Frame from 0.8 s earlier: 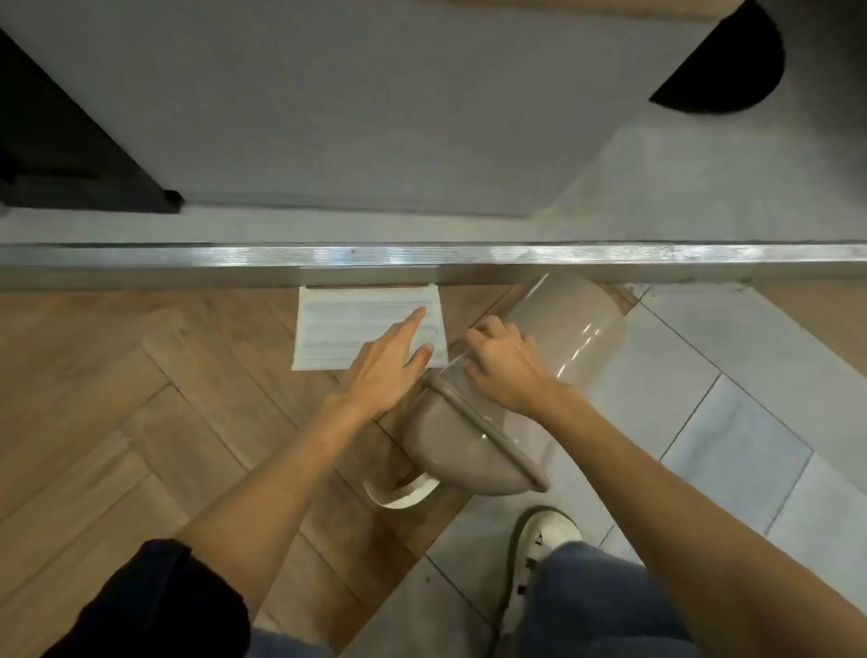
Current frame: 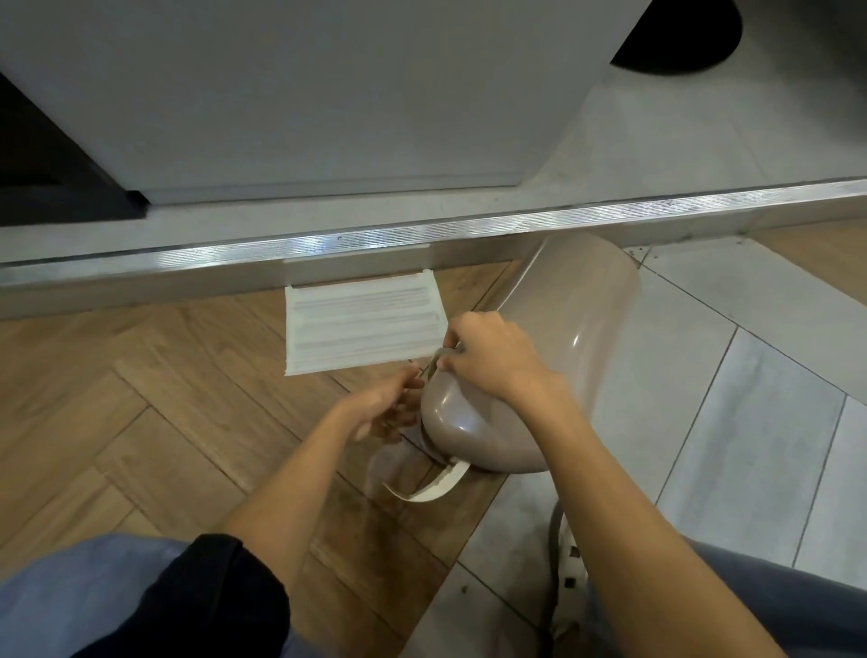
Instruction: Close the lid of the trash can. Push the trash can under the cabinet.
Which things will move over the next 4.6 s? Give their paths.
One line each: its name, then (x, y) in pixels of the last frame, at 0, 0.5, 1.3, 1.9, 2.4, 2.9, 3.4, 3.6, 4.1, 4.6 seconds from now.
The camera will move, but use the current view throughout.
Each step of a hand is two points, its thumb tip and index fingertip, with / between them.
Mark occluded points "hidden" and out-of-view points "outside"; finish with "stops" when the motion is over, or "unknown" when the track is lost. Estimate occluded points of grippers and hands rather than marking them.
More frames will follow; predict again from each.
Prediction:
beige trash can with white swing lid: (531, 355) (450, 348) (479, 342) (370, 378) (320, 351) (320, 283) (320, 247) (320, 244) (321, 248) (324, 224)
left hand: (417, 366)/(430, 393) (357, 339)/(380, 341) (364, 258)/(398, 304) (207, 325)/(278, 324) (202, 302)/(233, 289) (210, 221)/(237, 228) (215, 175)/(248, 194) (214, 176)/(249, 195) (204, 173)/(242, 193) (221, 146)/(149, 84)
right hand: (442, 350)/(451, 344) (473, 255)/(471, 263) (547, 252)/(546, 279) (470, 251)/(446, 257) (400, 234)/(409, 222) (384, 162)/(387, 171) (379, 121)/(375, 141) (382, 121)/(376, 137) (384, 122)/(381, 138) (389, 81)/(434, 61)

